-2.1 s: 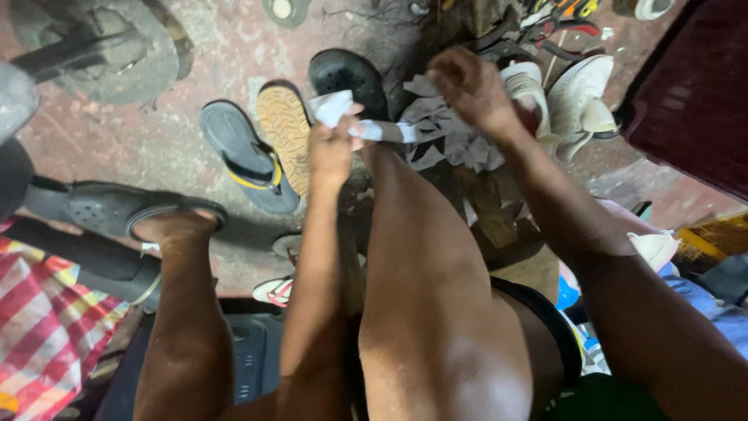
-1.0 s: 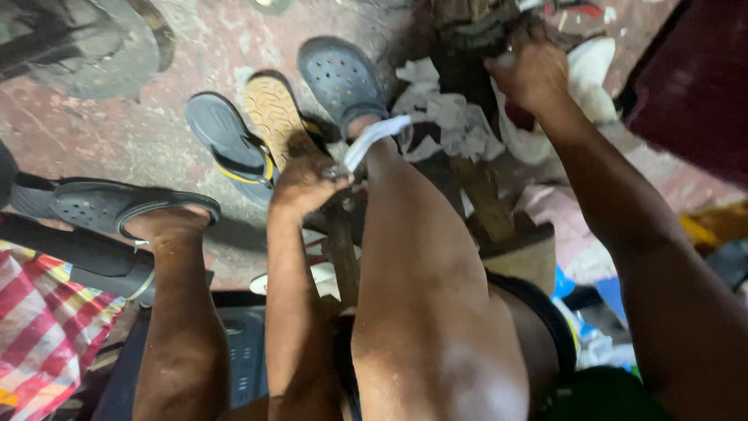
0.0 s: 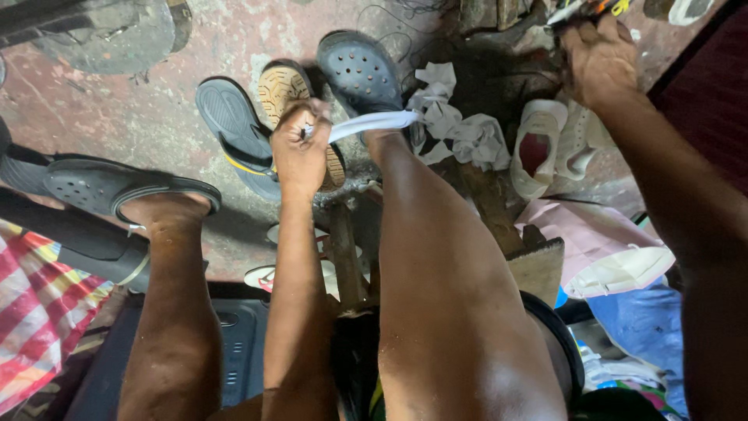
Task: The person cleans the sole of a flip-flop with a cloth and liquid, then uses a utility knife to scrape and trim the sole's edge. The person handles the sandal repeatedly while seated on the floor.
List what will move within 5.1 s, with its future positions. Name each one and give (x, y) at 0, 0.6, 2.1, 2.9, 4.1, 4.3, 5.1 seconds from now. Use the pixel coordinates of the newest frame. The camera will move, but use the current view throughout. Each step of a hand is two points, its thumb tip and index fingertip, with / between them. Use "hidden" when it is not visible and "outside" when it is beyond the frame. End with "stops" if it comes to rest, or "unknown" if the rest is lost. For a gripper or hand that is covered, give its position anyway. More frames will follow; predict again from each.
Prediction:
small white cloth piece: (331, 130) (368, 122) (358, 130) (336, 87) (397, 102) (405, 101) (411, 104)
long white cloth strip: (380, 120) (414, 120) (371, 131) (371, 102) (396, 139) (397, 140) (403, 143)
large metal scissors: (575, 14) (496, 56) (382, 115) (433, 146) (413, 127) (417, 127) (430, 122)
left hand: (324, 112)/(314, 132) (393, 131)/(385, 98) (349, 83)/(381, 86) (344, 84)/(339, 81) (394, 110)/(400, 104) (397, 115)/(404, 97) (401, 122)/(404, 124)
right hand: (567, 74)/(572, 35) (488, 97)/(489, 93) (457, 152)/(418, 148) (484, 156)/(482, 184) (446, 167)/(455, 187) (468, 169)/(427, 159) (489, 161)/(456, 160)

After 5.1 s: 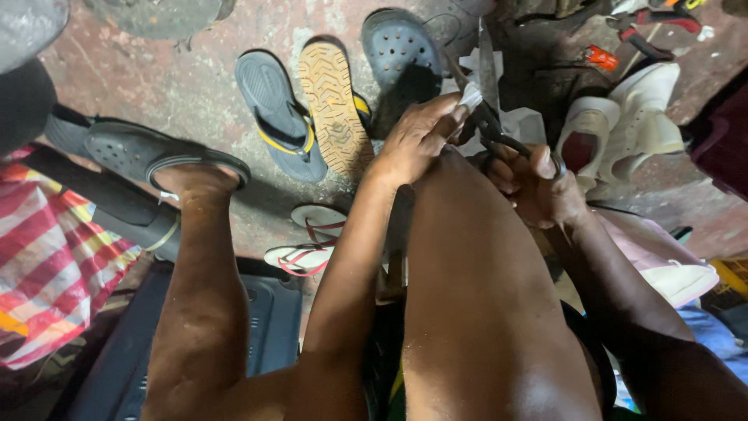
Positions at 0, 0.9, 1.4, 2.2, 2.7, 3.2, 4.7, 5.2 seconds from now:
small white cloth piece: (470, 97) (441, 92) (396, 100) (439, 98) (455, 91) (465, 88) hidden hidden
long white cloth strip: (467, 131) (459, 80) (449, 54) stops
large metal scissors: (489, 117) (501, 134) (580, 84) (566, 33) stops
left hand: (457, 113)/(458, 117) (435, 104)/(443, 88) (418, 114)/(392, 51) (447, 100)/(445, 89) (442, 107)/(445, 96) (457, 106)/(448, 83) (440, 100)/(432, 82) (441, 94)/(432, 77)
right hand: (547, 162)/(502, 160) (520, 183)/(498, 162) (583, 93)/(582, 119) (486, 116)/(499, 79) (473, 81)/(467, 75) (470, 83)/(468, 78) (319, 26)/(307, 7) (280, 23)/outside

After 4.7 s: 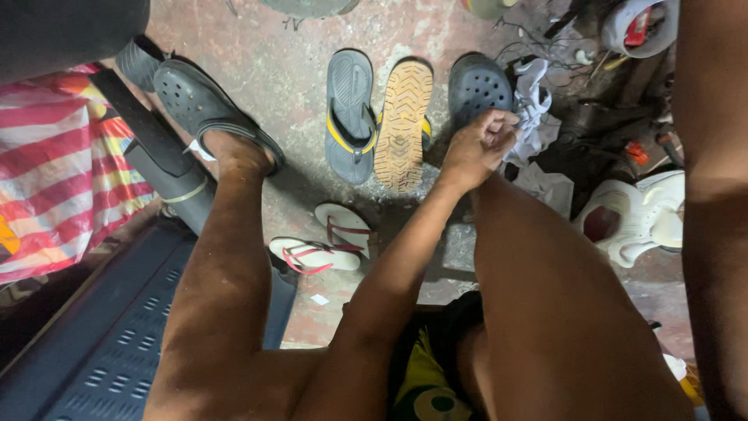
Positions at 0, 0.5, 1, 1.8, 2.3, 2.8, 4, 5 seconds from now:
small white cloth piece: hidden hidden hidden hidden hidden (548, 27) hidden (571, 105)
clear glass bottle: (489, 7) hidden hidden (471, 125) (466, 119) (465, 107) (518, 150) (520, 82)
small white bottle cap: hidden hidden hidden (491, 129) (485, 111) (480, 84) hidden hidden
left hand: (517, 134)/(514, 118) (518, 131)/(512, 115) (523, 133)/(515, 111) (487, 142)/(466, 91) (495, 131)/(461, 85) (492, 120)/(463, 80) (500, 181)/(512, 134) (545, 120)/(525, 64)
right hand: (469, 33)/(466, 14) (440, 18)/outside (495, 41)/(514, 11) unknown

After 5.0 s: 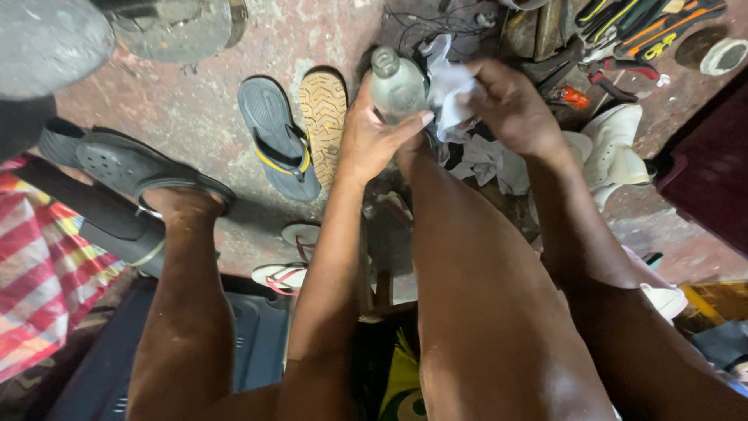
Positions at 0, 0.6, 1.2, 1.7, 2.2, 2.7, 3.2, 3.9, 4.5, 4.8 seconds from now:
small white cloth piece: (453, 94) (470, 76) (443, 90) (405, 109) (404, 106) (420, 107) (421, 113) (399, 105) (394, 113) (438, 110)
clear glass bottle: (396, 87) (356, 26) (342, 31) (342, 31) (342, 31) hidden hidden hidden hidden hidden
left hand: (428, 119)/(394, 67) (381, 43)/outside (353, 68)/(328, 41) (401, 114)/(401, 101) (394, 110)/(399, 106) (414, 123)/(411, 112) (417, 129)/(394, 110) (404, 118)/(390, 115) (345, 108)/(352, 98) (417, 142)/(409, 84)
right hand: (465, 95)/(457, 83) (477, 70)/(482, 61) (446, 93)/(443, 86) (461, 95)/(462, 70) (415, 104)/(417, 99) (421, 87)/(418, 86) (417, 110)/(412, 102) (400, 114)/(393, 105) (439, 131)/(436, 122) (456, 142)/(444, 111)

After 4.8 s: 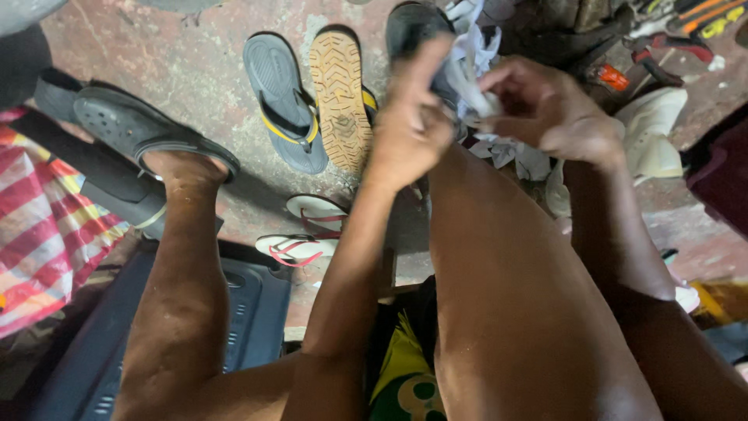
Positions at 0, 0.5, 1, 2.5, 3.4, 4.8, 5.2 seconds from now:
small white cloth piece: (470, 89) (480, 76) (457, 88) (390, 27) (405, 52) (410, 47) (408, 43)
clear glass bottle: hidden hidden hidden (363, 81) (367, 116) (376, 118) (378, 117)
left hand: (438, 123)/(438, 55) (466, 108)/(471, 93) (441, 91)/(439, 85) (372, 117)/(346, 72) (378, 144)/(369, 103) (381, 131)/(368, 91) (383, 137)/(368, 68)
right hand: (486, 129)/(476, 90) (490, 78)/(500, 72) (451, 104)/(453, 70) (389, 43)/(394, 30) (403, 63)/(389, 62) (395, 46)/(386, 45) (413, 51)/(396, 44)

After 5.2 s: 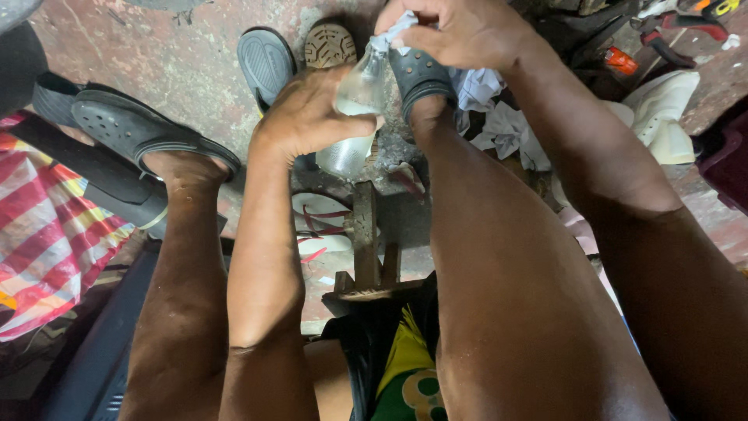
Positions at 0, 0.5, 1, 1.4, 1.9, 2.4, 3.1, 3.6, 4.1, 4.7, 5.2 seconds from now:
small white cloth piece: (395, 32) (404, 30) (398, 34) (396, 32) (389, 30) (448, 25) (511, 16) (723, 92) outside outside outside
clear glass bottle: (355, 112) (361, 108) (353, 111) (353, 105) (358, 77) (323, 26) outside outside hidden hidden hidden
flip-flop with tan sole: (332, 54) (332, 54) (332, 54) (332, 54) (332, 54) (332, 54) (332, 54) (359, 136) outside outside outside
left hand: (375, 130)/(358, 59) (378, 128)/(363, 85) (370, 122)/(354, 72) (372, 125)/(363, 77) (363, 109)/(340, 56) (342, 21)/(309, 8) (358, 77)/(292, 31) (351, 122)/(275, 32) unknown
right hand: (401, 40)/(383, 33) (390, 36)/(379, 25) (398, 37)/(380, 29) (392, 36)/(381, 27) (389, 25)/(385, 20) (484, 12)/(481, 18) (497, 24)/(499, 24) (723, 100)/(729, 93) unknown

